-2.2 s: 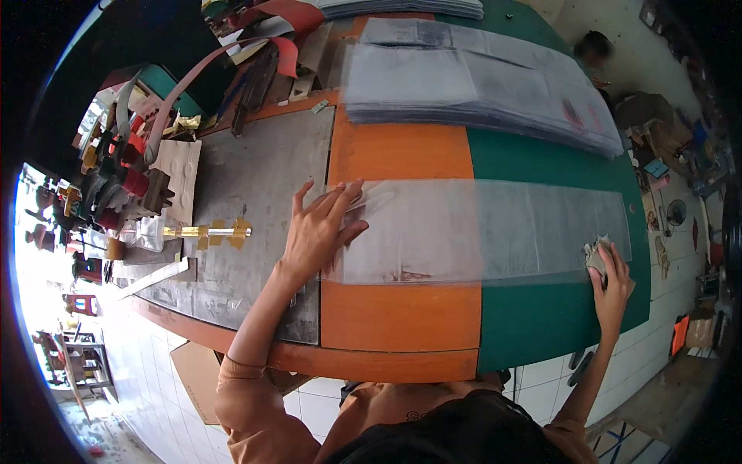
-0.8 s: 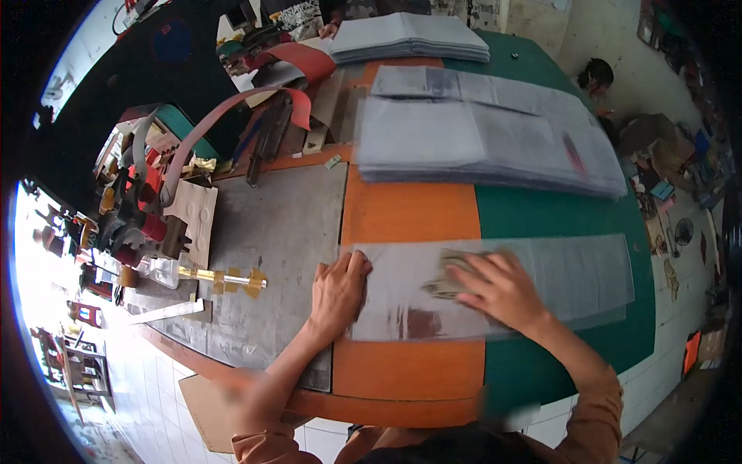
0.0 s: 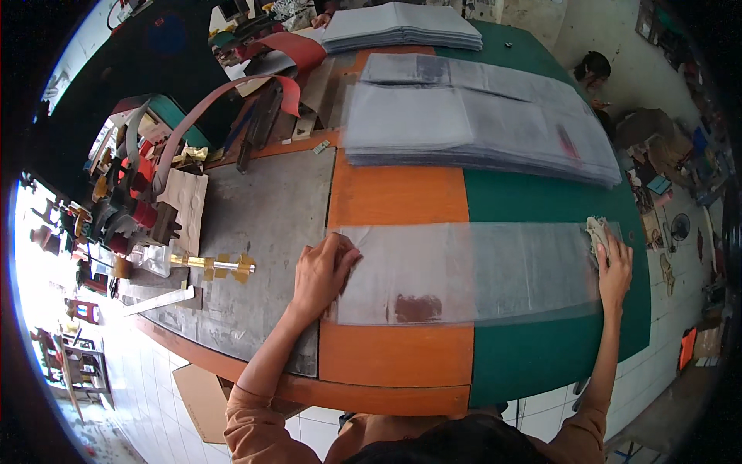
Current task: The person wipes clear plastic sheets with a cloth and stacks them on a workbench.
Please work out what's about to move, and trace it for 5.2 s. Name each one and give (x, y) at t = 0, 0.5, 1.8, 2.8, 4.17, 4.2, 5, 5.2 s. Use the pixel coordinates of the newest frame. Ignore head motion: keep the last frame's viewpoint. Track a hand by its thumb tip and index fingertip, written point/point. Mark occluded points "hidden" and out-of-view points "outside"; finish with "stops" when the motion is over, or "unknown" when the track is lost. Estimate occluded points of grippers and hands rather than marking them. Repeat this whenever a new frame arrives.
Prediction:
beige wiping cloth: (598, 238) (523, 329) (521, 323) (382, 303) (617, 221) (624, 223) (527, 313) (472, 329)
clear plastic sheet: (475, 273) (477, 273) (480, 279) (481, 275) (476, 280) (478, 280) (475, 288) (475, 288)
left hand: (355, 252)/(344, 252) (363, 281)/(356, 269) (355, 358)/(367, 335) (362, 354)/(364, 340) (347, 343)/(343, 326) (347, 343)/(343, 326) (382, 363)/(371, 339) (410, 377)/(391, 324)
right hand: (603, 245)/(610, 232) (545, 320)/(539, 295) (521, 324)/(559, 302) (384, 343)/(393, 300) (618, 228)/(625, 222) (627, 227)/(632, 222) (582, 290)/(553, 267) (540, 301)/(486, 289)

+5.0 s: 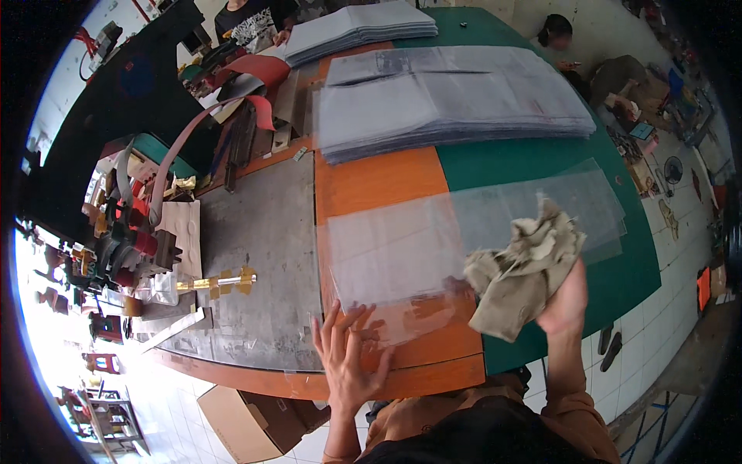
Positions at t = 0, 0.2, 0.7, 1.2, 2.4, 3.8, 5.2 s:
beige wiping cloth: (524, 269) (472, 295) (441, 329) (410, 343) (419, 335) (418, 342) (450, 401)
clear plastic sheet: (466, 255) (466, 255) (466, 255) (466, 255) (466, 255) (476, 259) (468, 279)
left hand: (392, 347)/(375, 324) (419, 354)/(392, 305) (412, 342)/(401, 312) (393, 352)/(375, 325) (393, 350)/(365, 335) (407, 377)/(399, 340) (394, 351)/(380, 348)
right hand: (574, 236)/(539, 219) (533, 255)/(478, 254) (454, 342)/(461, 287) (437, 339)/(424, 312) (456, 328)/(453, 307) (449, 365)/(429, 354) (451, 371)/(425, 364)

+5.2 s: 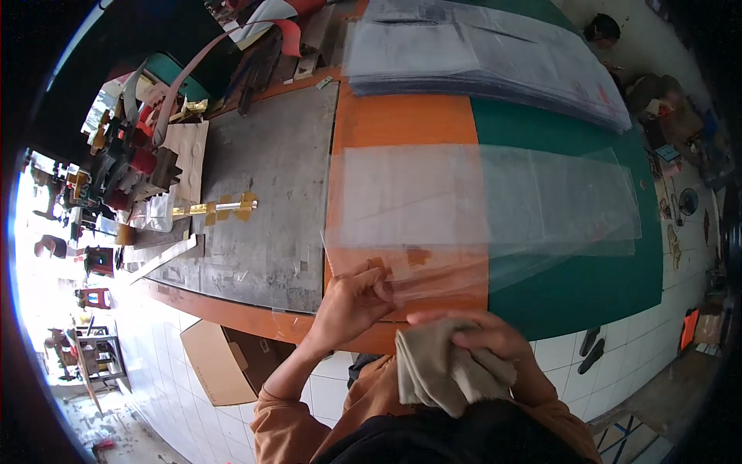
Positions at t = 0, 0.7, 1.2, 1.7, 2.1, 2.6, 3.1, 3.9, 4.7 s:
beige wiping cloth: (446, 365) (446, 327) (418, 330) (409, 331) (400, 311) (395, 320) (411, 315) (448, 315) (520, 286)
clear plastic sheet: (485, 238) (495, 221) (482, 281) (484, 288) (480, 287) (477, 293) (482, 302) (445, 307) (415, 293)
left hand: (394, 301)/(381, 296) (397, 289)/(386, 291) (423, 349)/(413, 351) (400, 348)/(418, 316) (401, 359)/(419, 329) (333, 336)/(303, 297) (311, 307)/(294, 315) (250, 300)/(254, 333) (212, 312)/(220, 334)
right hand: (453, 333)/(425, 321) (459, 297)/(442, 288) (421, 314)/(410, 302) (412, 322)/(402, 303) (431, 294)/(409, 265) (399, 297)/(384, 300) (439, 302)/(421, 292) (483, 274)/(449, 281) (557, 264)/(534, 252)

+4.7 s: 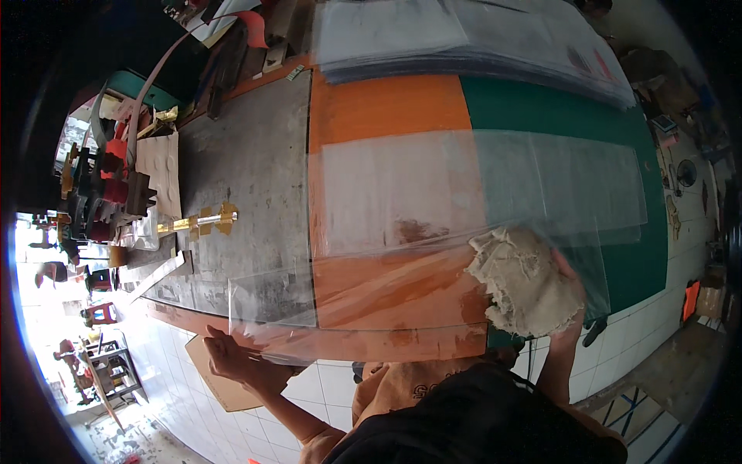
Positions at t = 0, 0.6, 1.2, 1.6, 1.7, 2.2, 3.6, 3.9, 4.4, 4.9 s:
beige wiping cloth: (524, 282) (524, 244) (511, 254) (534, 248) (537, 250) (532, 245) (575, 242) (599, 256) stops
clear plastic sheet: (412, 302) (370, 259) (377, 258) (381, 254) (382, 252) (378, 255) (399, 265) (406, 261) (508, 191) (478, 16)
left hand: (210, 327)/(220, 348) (190, 289)/(179, 286) (567, 179)/(547, 174) (556, 160)/(543, 158) (556, 157)/(543, 154) (561, 157)/(554, 152) (559, 156)/(548, 151) (581, 171)/(572, 157) (287, 246)/(293, 232) (306, 58)/(312, 39)
right hand: (562, 256)/(538, 244) (570, 235)/(542, 217) (554, 237)/(525, 215) (573, 250)/(555, 222) (575, 257)/(560, 228) (529, 249)/(543, 223) (589, 276)/(571, 256) (588, 222)/(593, 166) (660, 103)/(661, 103) (637, 73)/(635, 70)

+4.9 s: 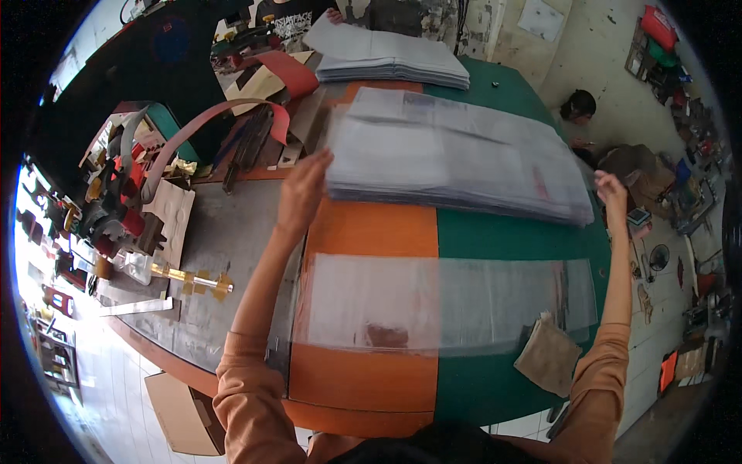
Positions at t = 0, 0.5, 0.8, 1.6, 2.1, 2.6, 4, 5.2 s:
beige wiping cloth: (548, 357) (548, 357) (563, 331) (569, 291) (562, 325) (504, 370) stops
left hand: (320, 170)/(329, 155) (348, 353)/(362, 314) (359, 399)/(367, 347) (362, 445)/(373, 380) (338, 314)/(332, 271) (342, 300)/(343, 274) (319, 335)/(322, 328) (314, 376)/(320, 368)
right hand: (603, 187)/(600, 185) (559, 345)/(568, 308) (561, 346)/(573, 330) (571, 298)/(563, 275) (571, 333)/(564, 297) (583, 287)/(575, 252) (584, 282)/(599, 278) (582, 317)/(586, 299)

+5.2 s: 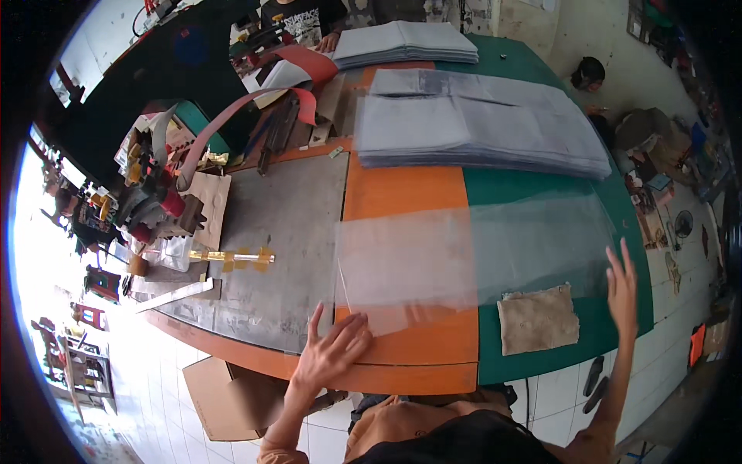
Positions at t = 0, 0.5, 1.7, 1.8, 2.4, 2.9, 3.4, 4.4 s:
beige wiping cloth: (538, 320) (483, 328) (555, 282) (511, 316) (455, 332) (446, 340) (461, 347) (447, 346)
left hand: (353, 342)/(359, 332) (393, 396)/(388, 345) (426, 379)/(401, 314) (439, 367)/(434, 309) (439, 376)/(458, 356) (426, 379)/(409, 334) (443, 371)/(426, 334) (375, 338)/(378, 325)
right hand: (608, 265)/(609, 246) (487, 339)/(505, 315) (596, 256)/(570, 253) (559, 275)/(529, 279) (494, 335)/(493, 329) (467, 334)/(474, 296) (481, 338)/(477, 307) (460, 353)/(439, 343)

